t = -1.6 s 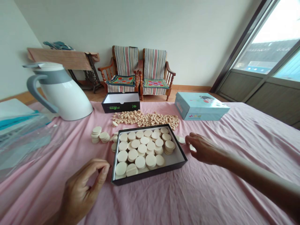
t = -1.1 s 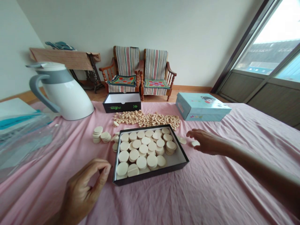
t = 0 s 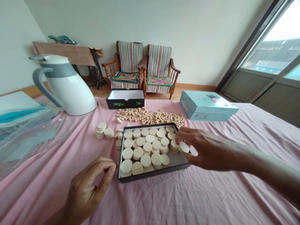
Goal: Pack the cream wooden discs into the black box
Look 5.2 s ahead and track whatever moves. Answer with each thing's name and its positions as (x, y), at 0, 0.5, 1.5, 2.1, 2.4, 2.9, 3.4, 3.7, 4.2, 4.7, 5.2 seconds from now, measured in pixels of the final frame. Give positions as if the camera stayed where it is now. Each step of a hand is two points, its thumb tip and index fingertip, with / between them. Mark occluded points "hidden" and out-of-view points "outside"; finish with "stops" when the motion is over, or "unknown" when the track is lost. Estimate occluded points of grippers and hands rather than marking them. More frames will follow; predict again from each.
cream wooden disc: (184, 147) (179, 155) (174, 158) (174, 158) (174, 158) (174, 158) (174, 158) (174, 158) hidden hidden hidden
cream wooden disc: (190, 139) (190, 139) (190, 139) (185, 138) (186, 133) (173, 151) (173, 151) (173, 151) (173, 156) stops
right hand: (189, 152)/(182, 147) (188, 158)/(174, 158) (185, 132)/(180, 135) (185, 143)/(178, 139) (187, 138)/(183, 135) (176, 149)/(179, 158) (174, 152)/(177, 157) (176, 152)/(177, 157) (177, 147)/(178, 153) (184, 145)/(188, 154) (172, 143)/(175, 148)

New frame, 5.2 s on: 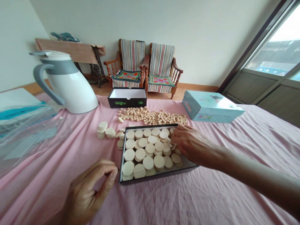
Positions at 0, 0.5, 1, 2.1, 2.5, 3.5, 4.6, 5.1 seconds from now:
cream wooden disc: (192, 144) (192, 144) (192, 144) hidden hidden (189, 137) (175, 152) (176, 155)
left hand: (113, 175)/(116, 175) (111, 175)/(115, 171) (167, 149)/(168, 147) (177, 138)/(174, 140) (179, 129)/(177, 132) (108, 153)/(117, 148) (102, 155)/(107, 151) (102, 156)/(107, 152)
right hand: (176, 145)/(178, 150) (186, 144)/(186, 149) (191, 126)/(188, 126) (184, 131)/(181, 131) (186, 131)/(183, 131) (191, 140)/(187, 137) (183, 157)/(186, 162) (186, 159)/(187, 162)

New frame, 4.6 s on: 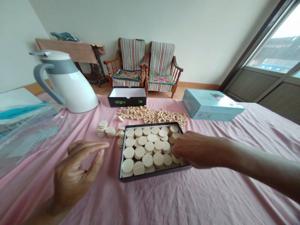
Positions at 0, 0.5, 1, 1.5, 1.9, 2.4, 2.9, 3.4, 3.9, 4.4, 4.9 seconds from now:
cream wooden disc: (174, 150) (175, 153) (176, 155) (177, 158) (177, 159) (177, 159) (177, 159) (177, 159) hidden hidden hidden
right hand: (182, 155)/(185, 159) (185, 156)/(187, 160) (185, 157)/(184, 160) (187, 153)/(183, 155) (178, 143)/(176, 145) (188, 135)/(186, 141) (181, 147)/(177, 153) (195, 159)/(193, 168) (195, 161)/(191, 168) (182, 149)/(183, 153) (177, 148)/(175, 148)

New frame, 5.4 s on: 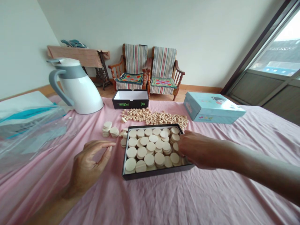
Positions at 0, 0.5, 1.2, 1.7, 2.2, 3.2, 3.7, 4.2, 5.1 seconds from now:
cream wooden disc: hidden hidden (179, 138) (180, 139) (178, 142) (183, 138) (189, 126) (194, 126) (191, 127)
left hand: (110, 150)/(113, 146) (111, 150)/(114, 146) (111, 150)/(114, 146) (111, 151)/(115, 147) (112, 150)/(115, 147) (112, 151)/(115, 147) (117, 154)/(120, 145) (125, 154)/(127, 140) (126, 155)/(127, 140)
right hand: (190, 155)/(189, 159) (188, 156)/(186, 159) (186, 136)/(186, 139) (185, 141)/(185, 144) (180, 143)/(183, 149) (184, 138)/(187, 141) (191, 124)/(194, 128) (193, 130)/(190, 130) (189, 131)/(184, 131)

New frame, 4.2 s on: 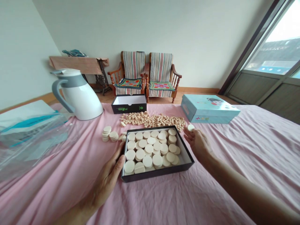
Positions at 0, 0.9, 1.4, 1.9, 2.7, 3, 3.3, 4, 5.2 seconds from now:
cream wooden disc: (191, 128) (188, 128) (180, 130) (178, 145) (169, 156) (171, 155) (170, 152) (172, 147) (172, 147)
left hand: (124, 157)/(126, 143) (125, 157)/(126, 143) (124, 156)/(125, 143) (123, 156)/(124, 143) (121, 156)/(122, 144) (122, 156)/(122, 144) (121, 156)/(122, 143) (108, 148)/(112, 139) (107, 139)/(112, 137)
right hand: (190, 131)/(187, 131) (186, 132)/(181, 132) (181, 132)/(178, 135) (180, 141)/(182, 145) (172, 151)/(174, 155) (174, 152)/(177, 156) (174, 148)/(177, 153) (189, 130)/(187, 135) (184, 138)/(184, 144)

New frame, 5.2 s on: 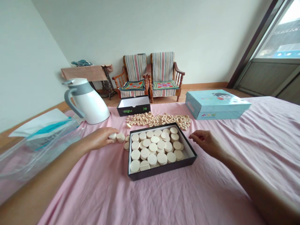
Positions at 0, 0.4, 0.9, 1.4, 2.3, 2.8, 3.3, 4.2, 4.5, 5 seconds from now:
stack of cream wooden discs: (112, 136) (113, 137) (113, 138) (115, 131) (171, 154) (177, 147) (178, 150) (177, 143) stops
left hand: (114, 140)/(119, 138) (116, 140)/(118, 139) (115, 141)/(115, 140) (120, 136)/(120, 134) (169, 161)/(177, 159) (176, 156)/(183, 151) (177, 158)/(179, 154) (176, 150)/(180, 146) (176, 150)/(182, 147) (175, 149)/(180, 145)

